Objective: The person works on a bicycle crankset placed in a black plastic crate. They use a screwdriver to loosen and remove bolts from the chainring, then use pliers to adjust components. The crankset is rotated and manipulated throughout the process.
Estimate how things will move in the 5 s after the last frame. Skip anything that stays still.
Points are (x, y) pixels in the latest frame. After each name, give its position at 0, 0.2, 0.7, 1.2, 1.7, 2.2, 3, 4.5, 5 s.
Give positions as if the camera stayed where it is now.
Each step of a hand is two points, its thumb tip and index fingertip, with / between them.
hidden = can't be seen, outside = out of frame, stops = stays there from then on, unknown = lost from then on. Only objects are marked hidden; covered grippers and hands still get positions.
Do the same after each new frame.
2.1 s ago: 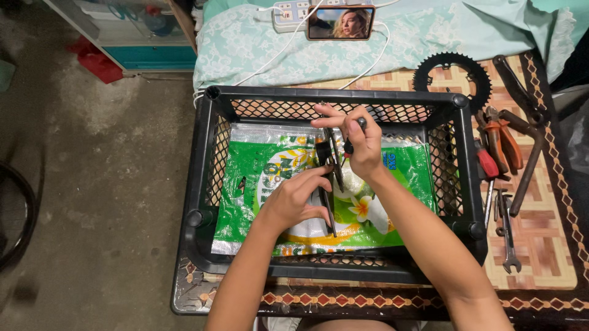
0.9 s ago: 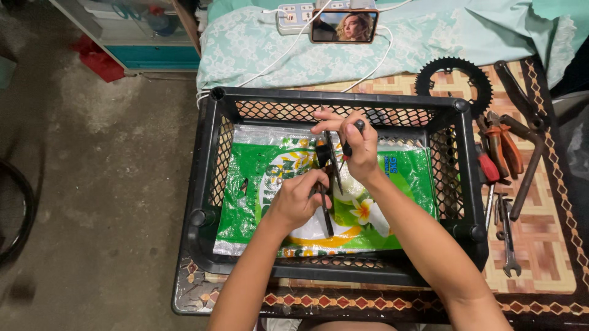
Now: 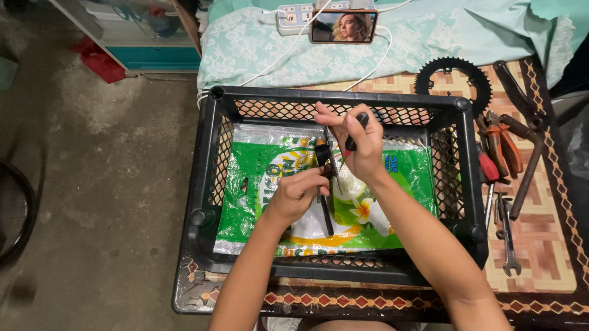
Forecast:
bicycle crankset with chainrings: (327, 165) (326, 166) (329, 166) (330, 166) (329, 168) (330, 169) (331, 166) (362, 159) (356, 154)
metal hex key: (318, 192) (317, 192) (319, 196) hidden hidden hidden hidden (382, 221) (381, 217)
left hand: (318, 185)/(325, 183) (317, 185)/(324, 183) (318, 189)/(326, 185) (328, 192)/(329, 187) (323, 186)/(328, 183) (329, 177)/(327, 177) (324, 182)/(326, 180) (366, 197)/(365, 193) (366, 195)/(366, 195)
right hand: (351, 117)/(348, 123) (355, 114)/(349, 122) (360, 114)/(352, 122) (362, 113)/(354, 121) (355, 116)/(350, 124) (356, 117)/(352, 125) (341, 121)/(337, 134) (380, 168)/(381, 158) (381, 163)/(395, 179)

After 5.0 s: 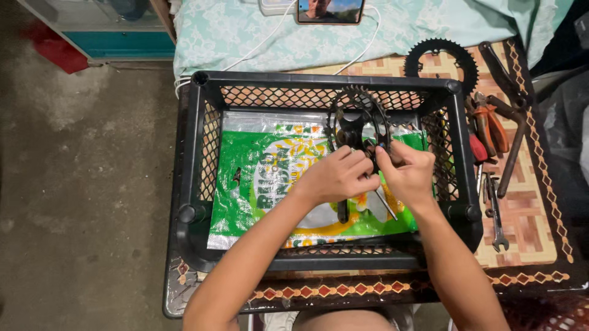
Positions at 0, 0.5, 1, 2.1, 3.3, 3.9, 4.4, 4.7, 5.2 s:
bicycle crankset with chainrings: (355, 138) (356, 136) (390, 122) (332, 166) (329, 173) (331, 168) (331, 168) (330, 170) (323, 164)
metal hex key: (383, 201) (393, 195) hidden hidden hidden hidden hidden hidden hidden
left hand: (367, 179)/(367, 180) (374, 174)/(375, 171) (289, 92)/(289, 85) (315, 166)/(316, 149) (346, 152)/(346, 142) (340, 175)/(335, 162) (331, 179)/(334, 170) (331, 178)/(334, 171) (326, 180)/(320, 177)
right hand: (380, 146)/(395, 162) (388, 141)/(397, 158) (426, 127)/(420, 123) (353, 153)/(353, 153) (339, 171)/(339, 162) (331, 184)/(341, 178) (334, 187)/(331, 180) (336, 187)/(333, 180) (340, 189)/(334, 185)

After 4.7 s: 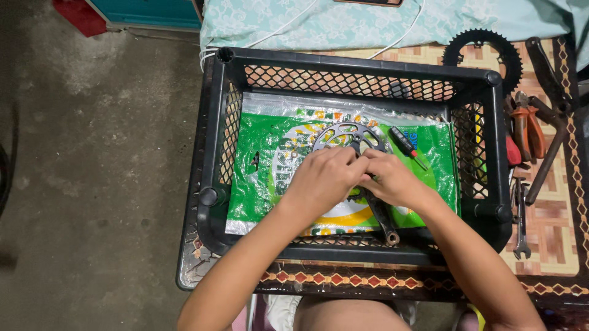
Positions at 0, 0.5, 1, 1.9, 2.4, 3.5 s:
left hand: (357, 174)/(360, 167) (350, 176)/(344, 172) (353, 176)/(345, 176) (345, 179)/(344, 176) (349, 182)/(349, 181) (345, 173)/(342, 166)
right hand: (357, 183)/(355, 175) (360, 185)/(355, 180) (352, 190)/(351, 184) (350, 188)/(350, 182) (351, 183)/(346, 178) (326, 202)/(326, 202)

